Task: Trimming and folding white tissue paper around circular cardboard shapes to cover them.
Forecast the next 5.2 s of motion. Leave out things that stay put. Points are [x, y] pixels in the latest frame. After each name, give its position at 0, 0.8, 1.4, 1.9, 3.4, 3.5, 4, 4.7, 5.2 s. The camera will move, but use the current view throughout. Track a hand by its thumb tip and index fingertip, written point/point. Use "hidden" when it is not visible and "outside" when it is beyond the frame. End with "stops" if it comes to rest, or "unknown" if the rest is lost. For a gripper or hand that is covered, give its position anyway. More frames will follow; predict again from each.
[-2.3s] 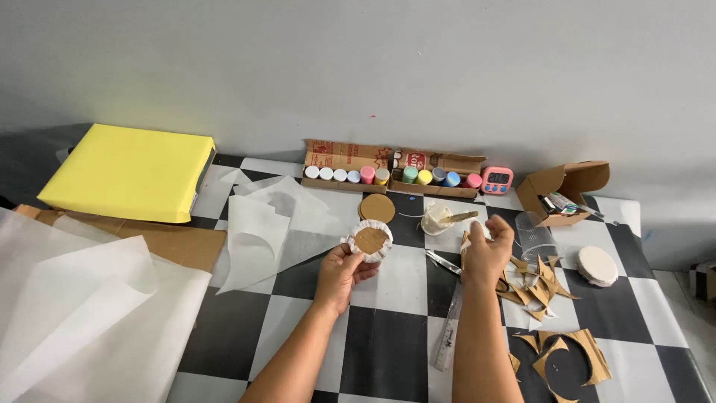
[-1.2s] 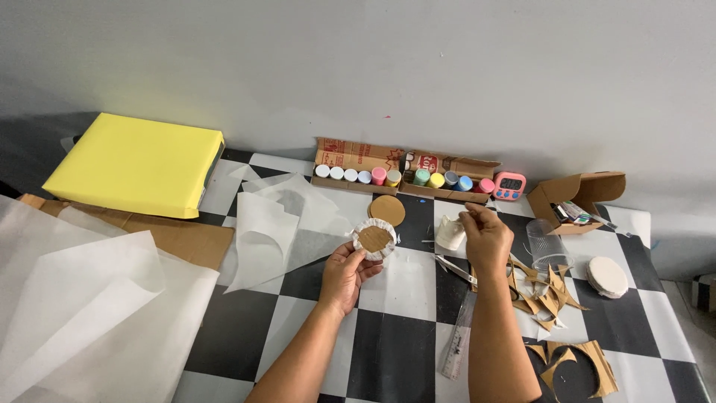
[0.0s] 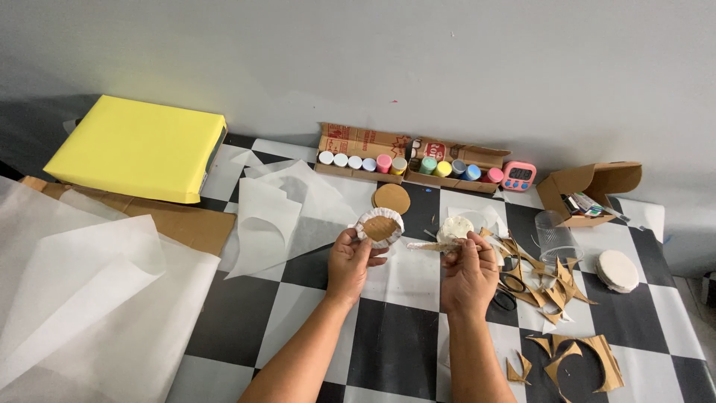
cardboard disc with fringed white tissue edge: [379, 227] [380, 230] [372, 225] [372, 227] [367, 228] [367, 226] [366, 221] [359, 220] [352, 217]
wooden glue stick: [434, 246] [429, 244] [420, 247] [421, 252] [413, 253] [414, 253] [410, 248] [399, 254] [395, 251]
left hand: [370, 238]/[369, 232] [370, 240]/[367, 236] [361, 235]/[359, 231] [362, 236]/[361, 232] [359, 234]/[354, 230] [358, 233]/[353, 229] [357, 234]/[351, 230] [351, 229]/[344, 228] [346, 228]/[339, 229]
right hand: [470, 243]/[470, 236] [464, 240]/[463, 234] [449, 259]/[454, 250] [445, 263]/[451, 252] [438, 262]/[443, 253] [441, 263]/[446, 253] [432, 258]/[437, 253] [420, 259]/[417, 255] [415, 258]/[402, 254]

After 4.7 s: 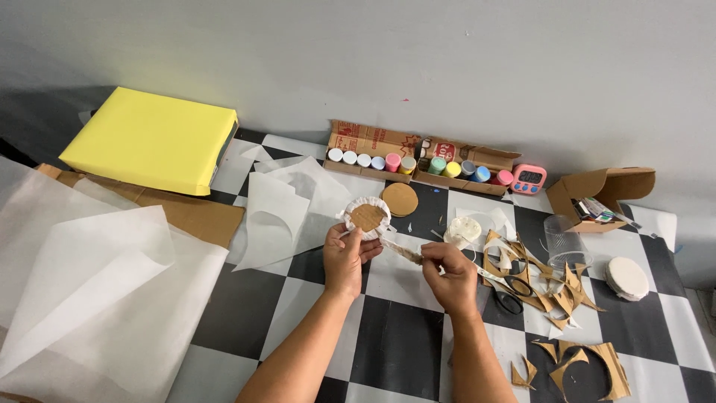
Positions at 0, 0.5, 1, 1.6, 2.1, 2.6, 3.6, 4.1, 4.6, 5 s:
cardboard disc with fringed white tissue edge: [367, 217] [360, 215] [363, 215] [365, 216] [377, 224] [394, 252] [398, 263] [393, 297] stops
wooden glue stick: [406, 253] [402, 249] [396, 246] [408, 248] [413, 240] [410, 245] [426, 235] [429, 258] [417, 275] [418, 273]
left hand: [358, 226]/[351, 225] [353, 225]/[346, 226] [355, 225]/[348, 224] [356, 225]/[350, 224] [363, 232]/[360, 232] [385, 242]/[389, 231] [392, 253]/[398, 241] [391, 280]/[397, 271] [389, 284]/[400, 274] [390, 286]/[402, 276]
right hand: [426, 258]/[423, 255] [422, 257]/[408, 253] [409, 256]/[406, 249] [419, 260]/[419, 252] [424, 252]/[423, 247] [425, 254]/[419, 248] [437, 249]/[439, 235] [440, 266]/[436, 261] [437, 283]/[429, 280] [437, 283]/[429, 281]

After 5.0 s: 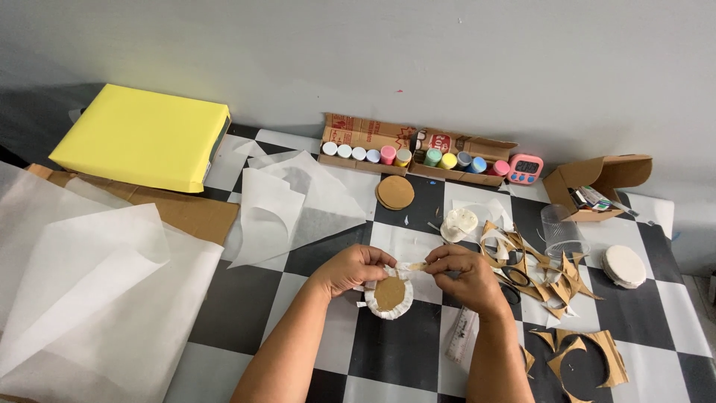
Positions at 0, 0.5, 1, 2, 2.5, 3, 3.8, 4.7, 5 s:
cardboard disc with fringed white tissue edge: [389, 293] [391, 270] [386, 264] [389, 262] stops
wooden glue stick: [415, 266] [429, 247] [417, 244] [407, 251] stops
left hand: [387, 280]/[400, 269] [381, 258]/[389, 244] [378, 242]/[377, 238] [395, 276]/[390, 274] stops
right hand: [435, 276]/[426, 274] [447, 258]/[437, 248] [434, 254]/[425, 250] [422, 265]/[414, 261] [426, 259]/[416, 252] [425, 255]/[416, 248] [424, 257]/[412, 247] [415, 263]/[408, 255] [419, 262]/[409, 253]

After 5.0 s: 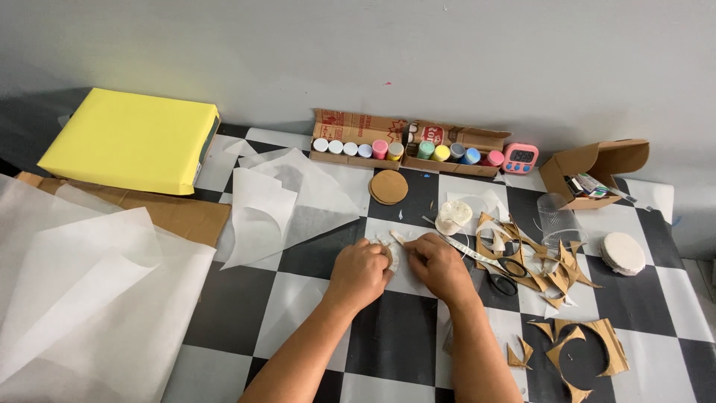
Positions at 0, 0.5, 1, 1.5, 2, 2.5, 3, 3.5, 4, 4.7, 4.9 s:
cardboard disc with fringed white tissue edge: [388, 256] [388, 256] [388, 255] [390, 258] [380, 260] [382, 261] [391, 253] [419, 234] [411, 238] stops
wooden glue stick: [402, 241] [398, 244] [397, 244] [429, 220] [465, 214] [478, 219] stops
left hand: [388, 272]/[384, 272] [389, 271]/[385, 271] [389, 272]/[384, 273] [390, 259]/[390, 261] [363, 239]/[359, 234] [382, 271]/[367, 244] [386, 258]/[376, 231] [400, 257]/[386, 222] [394, 254]/[376, 216] [402, 258]/[371, 212] [400, 258]/[369, 213]
right hand: [413, 257]/[404, 248] [410, 260]/[401, 251] [408, 258]/[401, 253] [442, 239]/[430, 231] [466, 213]/[468, 204] [405, 264]/[412, 260] [403, 262]/[417, 248] [425, 245]/[445, 239] [417, 249]/[440, 241] stops

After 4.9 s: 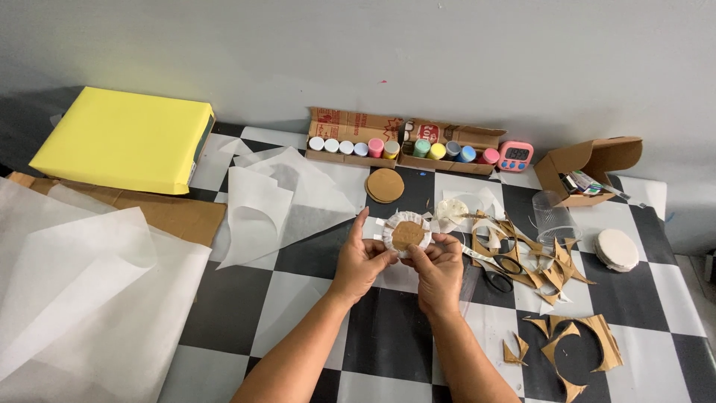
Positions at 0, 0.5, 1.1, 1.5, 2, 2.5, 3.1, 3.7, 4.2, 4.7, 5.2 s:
right hand: [413, 246]/[437, 237] [412, 247]/[436, 235] [428, 244]/[436, 234] [441, 242]/[432, 238] [430, 238]/[423, 241] [429, 243]/[426, 246] [448, 241]/[437, 240] [433, 242]/[429, 246] [426, 244]/[426, 247] stops

